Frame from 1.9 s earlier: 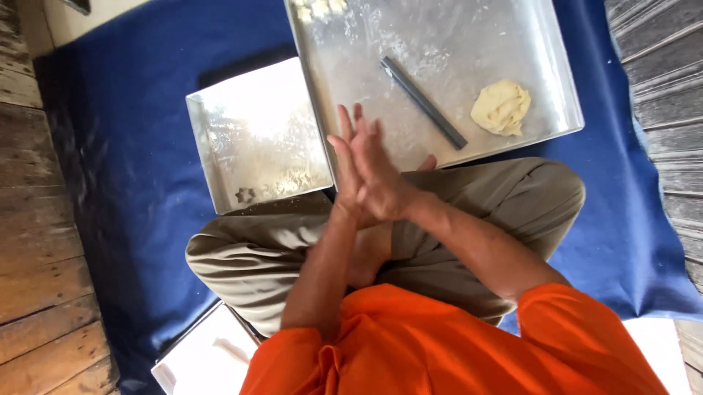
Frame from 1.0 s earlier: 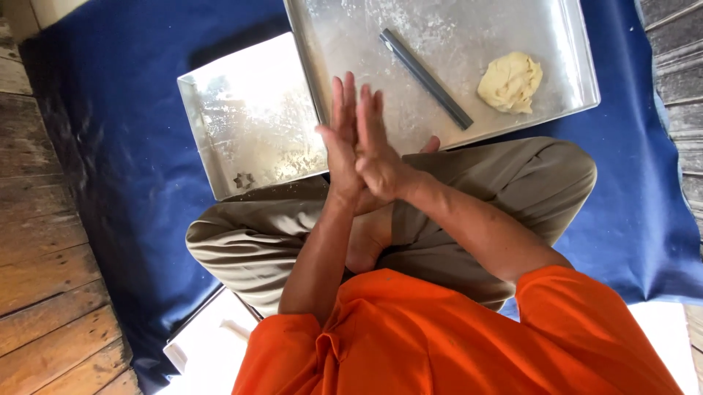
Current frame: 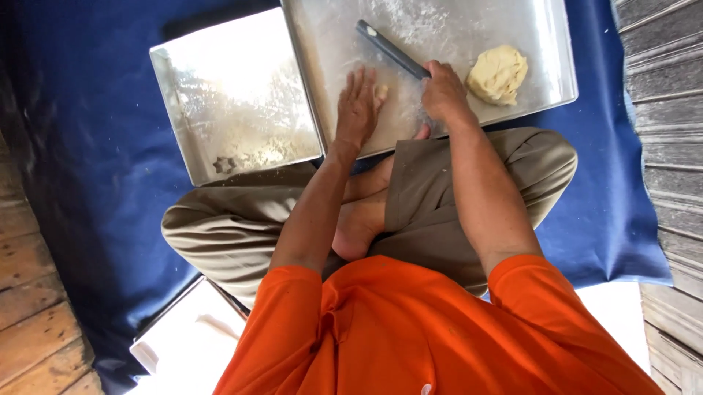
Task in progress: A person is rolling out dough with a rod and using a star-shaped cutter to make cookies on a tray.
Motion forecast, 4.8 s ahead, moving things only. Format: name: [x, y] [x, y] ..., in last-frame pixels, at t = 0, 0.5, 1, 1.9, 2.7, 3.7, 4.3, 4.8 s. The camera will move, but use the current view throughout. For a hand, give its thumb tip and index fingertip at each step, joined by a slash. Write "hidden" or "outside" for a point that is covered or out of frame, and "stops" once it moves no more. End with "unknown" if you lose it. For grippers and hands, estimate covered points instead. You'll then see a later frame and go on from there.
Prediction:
dark gray rolling rod: [405, 61] [389, 84] [389, 86] [394, 80] [396, 82] [393, 90] [395, 79] [395, 81]
left hand: [384, 97]/[372, 71] [336, 85]/[341, 76] [333, 87]/[341, 82] [355, 151]/[355, 156] [366, 96]/[358, 72] [385, 101]/[359, 83] [369, 77]/[365, 56] [372, 82]/[365, 61]
right hand: [428, 82]/[426, 68] [414, 91]/[403, 82] [413, 93]/[401, 83] [420, 89]/[410, 80] [425, 96]/[403, 68] [420, 96]/[403, 87] [416, 87]/[398, 70] [414, 87]/[399, 81]

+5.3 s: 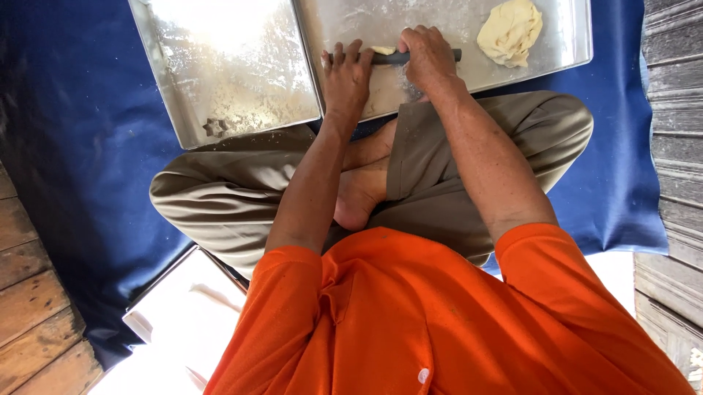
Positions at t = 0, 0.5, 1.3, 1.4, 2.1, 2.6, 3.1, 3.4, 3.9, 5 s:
dark gray rolling rod: [393, 58] [396, 56] [396, 26] [396, 23] [393, 26] [394, 43] [394, 50] [393, 49] [392, 48] [394, 54]
left hand: [370, 64]/[367, 52] [382, 76]/[382, 38] [387, 45]/[365, 5] [389, 47]/[365, 6] [386, 57]/[367, 7] [366, 71]/[364, 33] [376, 74]/[379, 45] [379, 74]/[374, 27] [383, 61]/[377, 24] [371, 68]/[375, 49]
right hand: [418, 60]/[406, 53] [419, 58]/[406, 53] [411, 30]/[401, 12] [413, 23]/[404, 14] [418, 33]/outside [433, 75]/[408, 27] [426, 81]/[405, 39] [424, 82]/[406, 39] [417, 76]/[408, 32] [419, 53]/[405, 50]

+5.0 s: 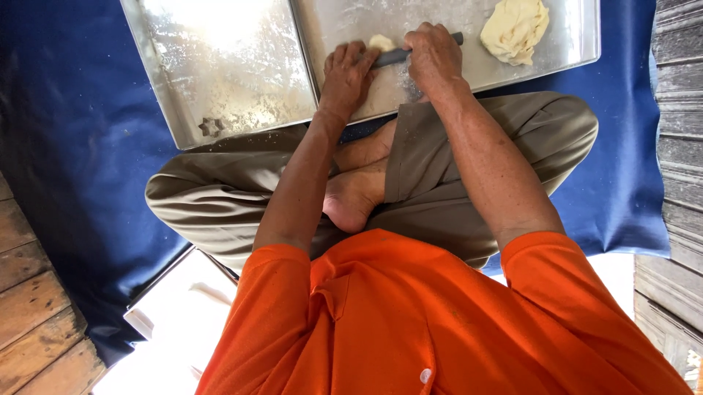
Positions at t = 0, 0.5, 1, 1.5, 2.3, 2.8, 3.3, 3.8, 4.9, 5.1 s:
dark gray rolling rod: [397, 55] [398, 41] [395, 43] [397, 45] [401, 23] [399, 51] [398, 51] [401, 39] [404, 23] [401, 24]
small piece of dough: [381, 45] [381, 45] [381, 45] [381, 45] [381, 45] [381, 45] [381, 45] [381, 45] [381, 45] [399, 29]
left hand: [373, 69]/[377, 50] [374, 36]/[365, 17] [385, 68]/[371, 18] [377, 61]/[370, 27] [400, 60]/[368, 14] [377, 81]/[368, 41] [389, 77]/[385, 30] [391, 68]/[395, 29] [389, 50]/[381, 12] [385, 37]/[387, 22]
right hand: [422, 53]/[407, 51] [416, 45]/[401, 13] [410, 34]/[404, 9] [413, 40]/[407, 2] unknown

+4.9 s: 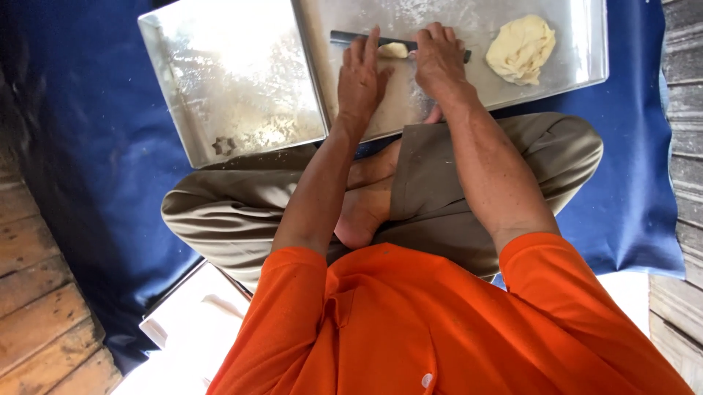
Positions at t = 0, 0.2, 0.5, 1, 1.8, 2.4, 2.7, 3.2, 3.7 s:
dark gray rolling rod: [401, 45] [398, 46] [428, 16] [399, 49] [394, 50] [395, 70] [398, 79] [400, 69] [398, 59]
small piece of dough: [393, 50] [394, 52] [395, 64] [379, 70] stops
left hand: [387, 70]/[379, 35] [383, 58]/[384, 44] [384, 69]/[390, 60] [357, 51]/[358, 28] [368, 54]/[352, 27] [373, 77]/[359, 48] [375, 106]/[364, 73] [375, 86]/[359, 56] [368, 42]/[355, 17]
right hand: [415, 54]/[419, 44] [411, 53]/[416, 43] [428, 24]/[429, 16] [416, 52]/[418, 43] [393, 32]/[396, 8] [400, 57]/[409, 26] [417, 90]/[426, 62] [411, 74]/[421, 40] unknown

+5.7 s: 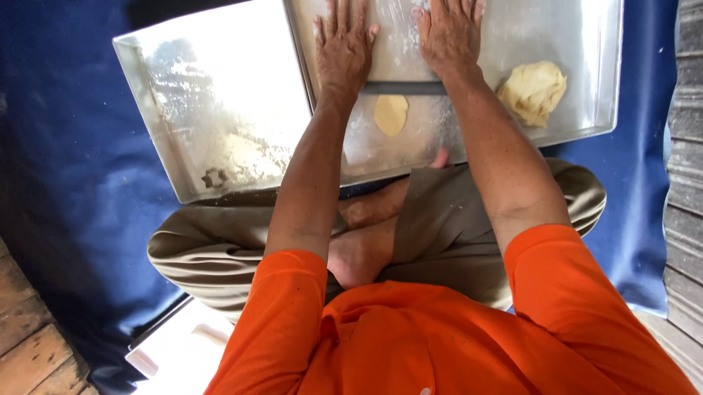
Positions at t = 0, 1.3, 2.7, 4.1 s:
left hand: [376, 28]/outside [376, 122]/[364, 92] [369, 113]/[361, 80] [356, 129]/[365, 86]
right hand: [421, 10]/outside [428, 105]/[423, 87] [417, 93]/[429, 60] [415, 79]/[431, 44]

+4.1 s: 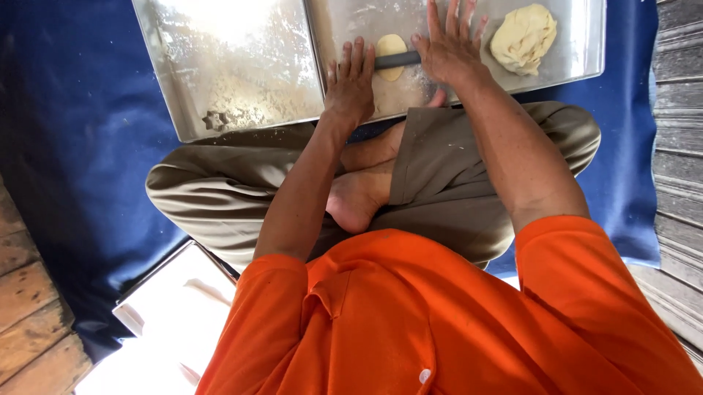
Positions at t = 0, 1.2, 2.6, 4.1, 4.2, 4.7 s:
dark gray rolling rod: [406, 58] [408, 47] [421, 33] [456, 39] stops
left hand: [357, 94]/[367, 49] [378, 34]/[362, 7] [372, 100]/[373, 85] [384, 48]/[387, 52] [386, 45]/[389, 48] [385, 63]/[386, 52]
right hand: [418, 38]/[435, 4] outside [434, 50]/[438, 36] [406, 47]/[404, 47] [406, 49]/[404, 51] [406, 44]/[399, 43]

